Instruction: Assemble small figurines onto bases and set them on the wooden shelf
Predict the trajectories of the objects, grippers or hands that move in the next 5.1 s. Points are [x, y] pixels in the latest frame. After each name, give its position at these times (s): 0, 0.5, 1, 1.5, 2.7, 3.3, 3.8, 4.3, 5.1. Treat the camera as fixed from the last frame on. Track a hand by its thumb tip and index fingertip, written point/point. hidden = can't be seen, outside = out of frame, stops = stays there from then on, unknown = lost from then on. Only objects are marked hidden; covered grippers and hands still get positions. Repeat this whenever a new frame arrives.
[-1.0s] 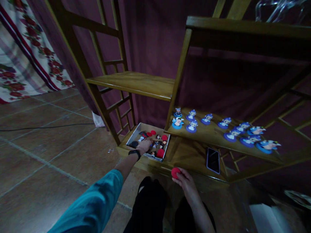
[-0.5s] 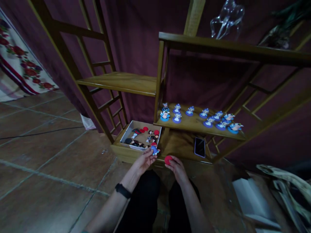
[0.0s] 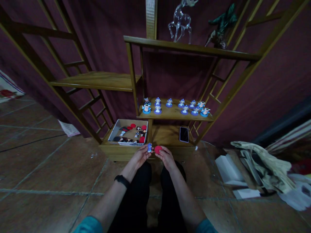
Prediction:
purple and white figurine: [150, 148] [149, 150] [149, 146] [153, 146] [155, 148] [157, 148] [158, 147] [155, 148] [159, 150]
left hand: [149, 148]/[151, 145] [150, 148]/[150, 145] [150, 146]/[150, 143] [152, 147]/[152, 143] [154, 150]/[157, 145] [155, 151]/[159, 145] [156, 150]/[157, 145] [157, 150]/[157, 146] [159, 155]/[158, 147]

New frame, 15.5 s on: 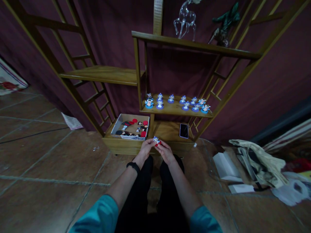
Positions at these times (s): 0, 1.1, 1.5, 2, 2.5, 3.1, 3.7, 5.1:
right hand: [159, 146]/[159, 141] [160, 146]/[161, 140] [159, 146]/[162, 138] [160, 146]/[162, 138] [159, 146]/[161, 138] [162, 144]/[161, 142] [162, 145]/[161, 142] [177, 104]/[176, 100]

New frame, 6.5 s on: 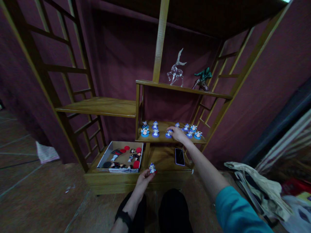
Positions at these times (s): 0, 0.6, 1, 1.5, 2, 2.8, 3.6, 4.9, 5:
round red figurine base: [153, 172] [153, 173] [153, 173] [153, 172] [155, 176] [156, 179] [155, 176] stops
purple and white figurine: [152, 168] [152, 169] [153, 169] [153, 168] [155, 171] [158, 174] [156, 171] stops
left hand: [155, 174]/[155, 171] [155, 174]/[155, 171] [156, 174]/[156, 172] [156, 174]/[156, 172] [158, 177]/[156, 172] [159, 182]/[157, 174] [158, 178]/[156, 172] stops
right hand: [171, 133]/[167, 130] [171, 133]/[166, 129] [171, 134]/[167, 129] [172, 134]/[169, 127] [161, 180]/[159, 174] [159, 179]/[157, 176] [174, 136]/[173, 130] [169, 138]/[167, 133] [170, 139]/[167, 134]

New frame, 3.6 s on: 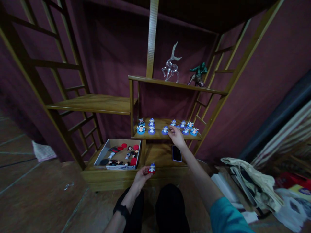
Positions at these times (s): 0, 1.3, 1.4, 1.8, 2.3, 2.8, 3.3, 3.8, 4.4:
right hand: [169, 133]/[169, 126] [165, 135]/[163, 130] [166, 136]/[163, 131] [166, 136]/[162, 131] [167, 136]/[162, 130] [156, 173]/[154, 166] stops

